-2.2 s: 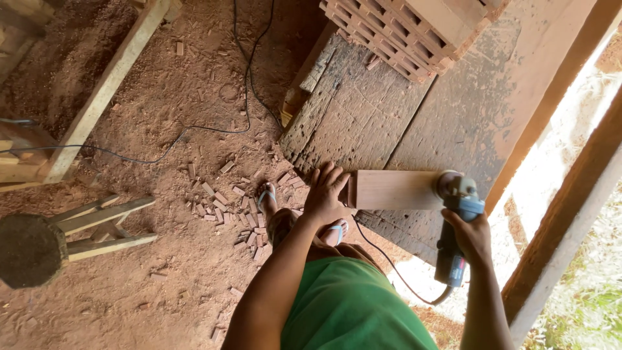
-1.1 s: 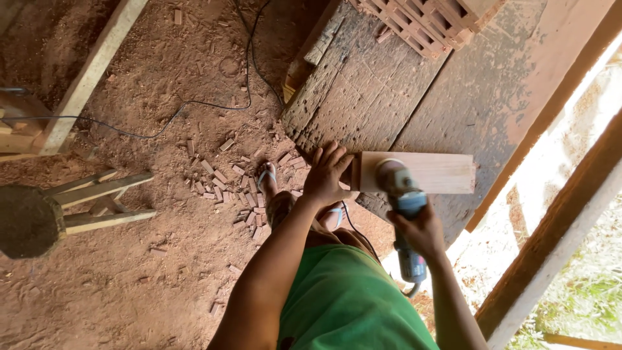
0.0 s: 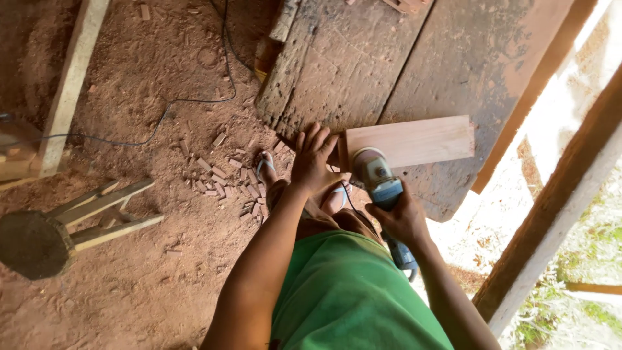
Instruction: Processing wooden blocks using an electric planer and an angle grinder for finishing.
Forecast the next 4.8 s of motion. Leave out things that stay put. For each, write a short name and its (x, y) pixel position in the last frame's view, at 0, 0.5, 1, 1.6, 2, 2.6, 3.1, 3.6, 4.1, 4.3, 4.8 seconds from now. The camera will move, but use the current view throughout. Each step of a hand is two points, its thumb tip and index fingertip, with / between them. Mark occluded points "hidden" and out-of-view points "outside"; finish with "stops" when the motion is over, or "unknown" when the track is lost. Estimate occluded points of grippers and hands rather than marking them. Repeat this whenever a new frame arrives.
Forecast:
blue angle grinder: (388, 204) (428, 200) (481, 198) (490, 199) (435, 187) (381, 174) (433, 174) (496, 191) (499, 256) (504, 263) (509, 242)
flat wooden block with tenon ends: (408, 143) (405, 146) (403, 145) (401, 148) (404, 151) (404, 149) (401, 147) (399, 147) (419, 164) (427, 174) (411, 170)
left hand: (344, 178)/(337, 137) (343, 179)/(336, 138) (340, 176)/(336, 138) (343, 177)/(337, 135) (343, 178)/(337, 138) (335, 176)/(336, 138) (344, 176)/(337, 134) (339, 173)/(336, 134) (346, 164)/(356, 153) (350, 174)/(363, 169) (359, 179)/(365, 164)
right hand: (365, 209)/(388, 180) (400, 196)/(423, 180) (452, 187)/(477, 181) (464, 186)/(486, 184) (409, 182)/(433, 172) (357, 177)/(380, 150) (405, 172)/(427, 158) (476, 168)/(494, 174) (496, 245)/(507, 246) (500, 251)/(512, 252) (486, 226)/(509, 222)

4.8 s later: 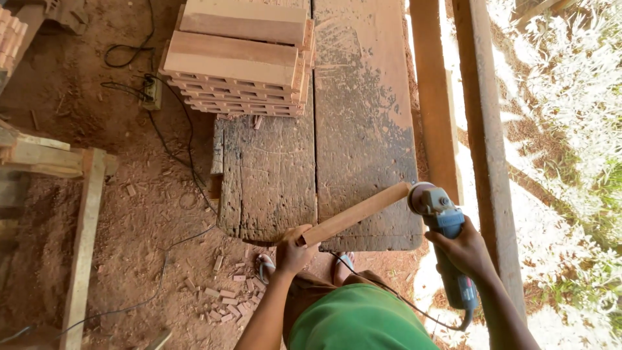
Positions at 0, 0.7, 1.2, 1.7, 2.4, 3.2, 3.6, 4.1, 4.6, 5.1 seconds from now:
blue angle grinder: (446, 240) (406, 238) (368, 252) (331, 268) (393, 241) (488, 242) (474, 248) (479, 248) (452, 230) (437, 228)
flat wooden block with tenon ends: (356, 213) (353, 213) (354, 214) (354, 214) (350, 212) (327, 205) (332, 197) (351, 197) (354, 200) (352, 205)
left hand: (317, 242)/(314, 228) (304, 247)/(305, 230) (305, 244)/(304, 231) (303, 247)/(302, 234) (301, 247)/(303, 230) (312, 252)/(303, 249) (301, 248)/(306, 252) (361, 204)/(353, 190) (311, 231)/(290, 201) (314, 236)/(309, 217)
right hand: (416, 237)/(442, 221) (371, 240)/(397, 222) (342, 265)/(362, 236) (316, 283)/(323, 243) (363, 249)/(383, 221) (473, 235)/(489, 224) (463, 244)/(477, 237) (468, 245)/(484, 237) (436, 230)/(446, 212) (400, 227)/(426, 210)

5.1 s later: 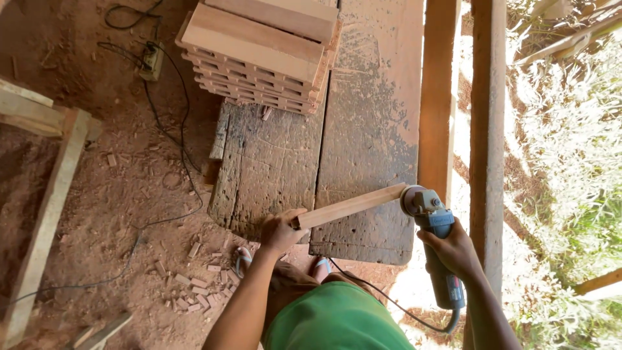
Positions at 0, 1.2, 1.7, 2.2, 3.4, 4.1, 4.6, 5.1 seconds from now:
blue angle grinder: (437, 241) (347, 247) (334, 253) (404, 241) (403, 237) (366, 239) (342, 246) (396, 235)
flat wooden block with tenon ends: (350, 206) (351, 209) (351, 208) (347, 211) (353, 205) (364, 203) (366, 204) (362, 207)
right hand: (402, 234)/(427, 222) (319, 255)/(341, 230) (311, 262)/(328, 228) (370, 241)/(394, 230) (369, 237)/(395, 222) (342, 246)/(361, 214) (326, 259)/(338, 220) (371, 238)/(389, 212)

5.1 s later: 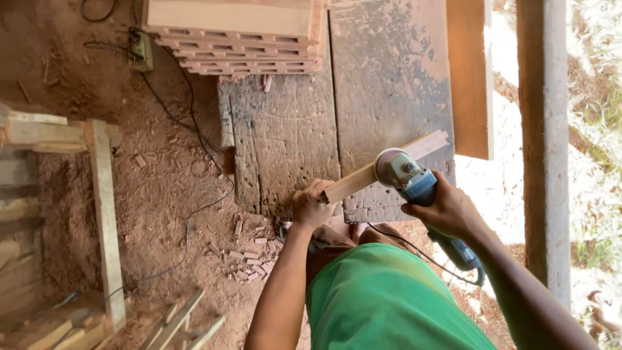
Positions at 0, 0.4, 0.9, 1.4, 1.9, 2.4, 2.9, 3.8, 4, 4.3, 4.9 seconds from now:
blue angle grinder: (425, 201) (471, 188) (528, 193) (477, 193) (432, 208) (508, 187) (469, 189) (377, 214) (360, 224) (392, 216) (478, 190)
right hand: (395, 211)/(413, 175) (435, 190)/(459, 162) (510, 187)/(527, 170) (446, 192)/(470, 167) (411, 214)/(425, 180) (473, 179)/(504, 163) (437, 188)/(463, 165) (351, 228)/(366, 188) (342, 238)/(352, 196) (368, 226)/(383, 190) (445, 178)/(473, 172)

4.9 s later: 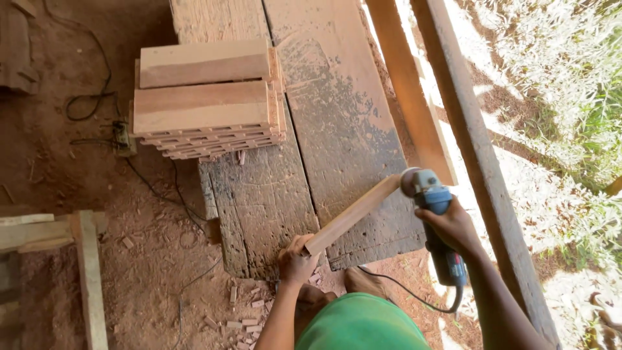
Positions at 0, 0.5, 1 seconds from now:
blue angle grinder: (436, 219) (456, 250) (419, 244)
flat wooden block with tenon ends: (356, 212) (336, 210) (333, 214)
left hand: (319, 252)/(315, 238) (309, 258)/(300, 263) (312, 266)/(275, 252)
right hand: (405, 213)/(429, 202) (440, 246)/(457, 232) (403, 247)/(412, 228)

